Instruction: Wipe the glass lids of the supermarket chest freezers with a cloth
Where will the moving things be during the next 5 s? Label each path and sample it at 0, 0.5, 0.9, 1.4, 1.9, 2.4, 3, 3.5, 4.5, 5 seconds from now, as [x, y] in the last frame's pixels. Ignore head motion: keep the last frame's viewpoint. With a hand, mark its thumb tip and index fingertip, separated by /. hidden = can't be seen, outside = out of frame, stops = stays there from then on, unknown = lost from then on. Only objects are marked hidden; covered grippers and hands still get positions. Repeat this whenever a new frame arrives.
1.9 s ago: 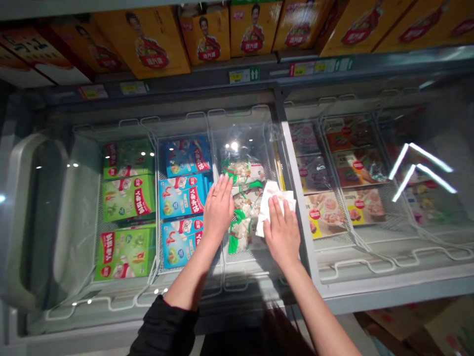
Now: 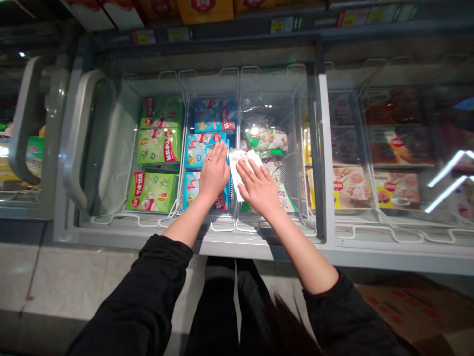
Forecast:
white cleaning cloth: [245, 172] [244, 203] [261, 217] [280, 233] [263, 246] [281, 247] [234, 208] [225, 179] [229, 140] [220, 129]
left hand: [227, 165]/[228, 147] [229, 170]/[233, 152] [249, 219]/[253, 201] [251, 229]/[256, 210] [245, 230]/[253, 212] [209, 235]/[211, 216] [193, 234]/[201, 215] [177, 179]/[182, 159] [185, 155]/[193, 135] [178, 150]/[178, 128]
right hand: [245, 185]/[240, 167] [244, 215]/[241, 195] [256, 230]/[255, 211] [277, 243]/[279, 222] [261, 258]/[261, 238] [269, 257]/[279, 239] [226, 220]/[232, 200] [215, 186]/[227, 170] [223, 150]/[226, 131] [214, 139]/[213, 120]

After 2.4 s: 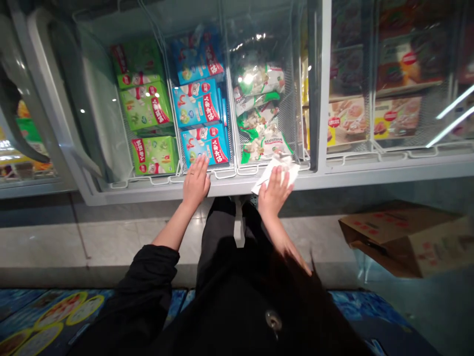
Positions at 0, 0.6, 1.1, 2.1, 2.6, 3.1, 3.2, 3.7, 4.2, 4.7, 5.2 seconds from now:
white cleaning cloth: [276, 176] [231, 148] [219, 120] [216, 76] [204, 63] [196, 57] [189, 43] [173, 66] [153, 79] [149, 93] [132, 89]
left hand: [213, 175]/[212, 161] [199, 178]/[202, 160] [172, 128]/[172, 104] [175, 102]/[176, 76] [166, 99]/[159, 70] [158, 96]/[144, 69] [153, 95]/[134, 68] [131, 95]/[125, 70] [117, 84]/[105, 56] [115, 82]/[105, 56] [113, 82]/[107, 59]
right hand: [266, 186]/[274, 170] [226, 160]/[229, 141] [210, 130]/[219, 111] [211, 90]/[211, 65] [200, 78]/[195, 53] [193, 73]/[188, 48] [187, 60]/[184, 33] [172, 79]/[169, 55] [153, 92]/[147, 69] [148, 105]/[142, 83] [133, 98]/[125, 77]

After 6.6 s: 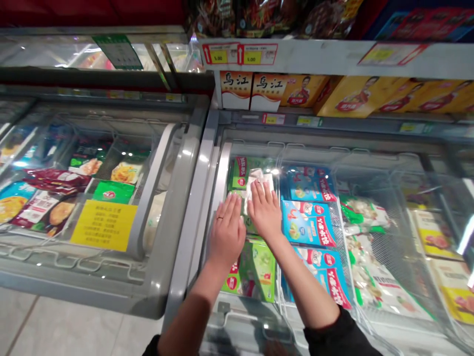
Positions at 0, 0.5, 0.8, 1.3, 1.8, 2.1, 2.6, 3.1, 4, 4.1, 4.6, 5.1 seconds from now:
white cleaning cloth: [259, 191] [247, 196] [243, 215] [245, 235] [239, 279] [256, 267] [276, 310] [277, 335] [336, 351] outside outside [351, 319]
left hand: [240, 218]/[243, 197] [227, 209]/[228, 190] [227, 209]/[229, 190] [229, 232]/[235, 212] [223, 263]/[224, 242] [220, 271]/[218, 250] [223, 286]/[219, 263] [252, 312]/[252, 285] [310, 326]/[315, 302] [310, 326]/[315, 302] [314, 330]/[319, 304] [315, 329]/[323, 307]
right hand: [253, 205]/[252, 186] [243, 209]/[242, 191] [242, 225]/[238, 207] [242, 249]/[238, 229] [238, 299]/[231, 276] [251, 290]/[249, 267] [273, 331]/[264, 306] outside/[268, 332] outside/[334, 351] outside/[361, 354] outside [353, 345]/[347, 316]

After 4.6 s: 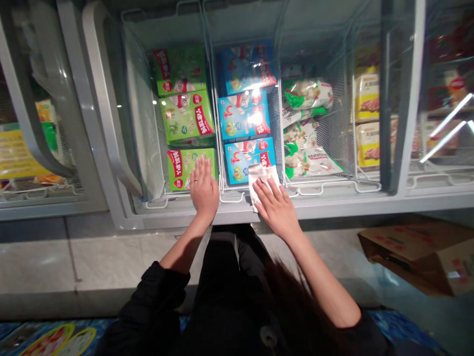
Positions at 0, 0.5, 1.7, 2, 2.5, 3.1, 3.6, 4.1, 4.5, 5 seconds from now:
white cleaning cloth: [264, 186] [235, 161] [210, 112] [239, 109] [271, 112] [264, 99] [241, 110] [198, 121] [195, 106] [254, 182]
left hand: [213, 180]/[213, 160] [211, 179]/[211, 158] [206, 178]/[208, 154] [206, 179]/[209, 156] [199, 125]/[201, 99] [202, 122]/[203, 96] [196, 121]/[195, 93] [181, 116]/[167, 88] [179, 118]/[170, 95] [186, 170]/[182, 151]
right hand: [261, 203]/[256, 185] [236, 178]/[230, 158] [213, 131]/[205, 108] [231, 132]/[228, 108] [258, 129]/[261, 104] [254, 115]/[253, 91] [234, 126]/[230, 103] [201, 137]/[190, 117] [200, 134]/[192, 113] [247, 201]/[240, 182]

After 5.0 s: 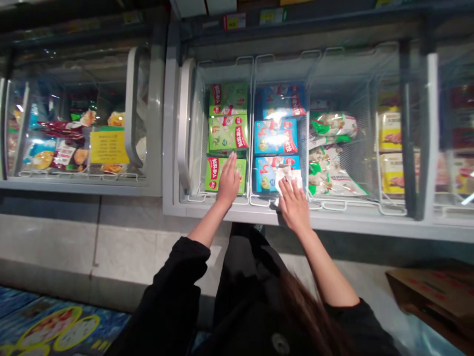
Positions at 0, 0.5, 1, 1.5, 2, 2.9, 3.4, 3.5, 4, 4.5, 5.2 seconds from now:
white cleaning cloth: [289, 185] [326, 210] [320, 221] [297, 227] [247, 220] [209, 206] [204, 202] [198, 201] [184, 203] [163, 187] [158, 127]
left hand: [237, 170]/[237, 155] [259, 221]/[264, 204] [263, 231]/[265, 210] [243, 232]/[240, 213] [196, 224]/[197, 206] [157, 217]/[162, 198] [144, 214]/[146, 196] [142, 213]/[141, 195] [138, 209]/[138, 191] [141, 196]/[144, 178] [144, 159]/[129, 135]
right hand: [281, 200]/[277, 184] [313, 222]/[315, 205] [312, 235]/[312, 216] [291, 241]/[287, 222] [243, 235]/[242, 216] [199, 217]/[205, 200] [195, 215]/[201, 200] [187, 210]/[195, 195] [176, 214]/[182, 198] [160, 195]/[162, 179] [155, 151]/[146, 128]

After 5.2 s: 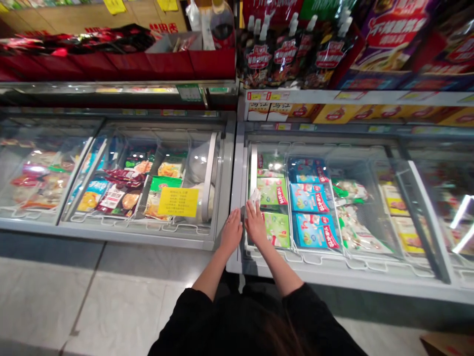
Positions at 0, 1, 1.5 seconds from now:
white cleaning cloth: [255, 201] [252, 172] [248, 235]
left hand: [240, 224]/[241, 208] [238, 203]/[238, 191] [233, 228]/[234, 214]
right hand: [249, 218]/[246, 201] [247, 184]/[248, 171] [244, 250]/[241, 236]

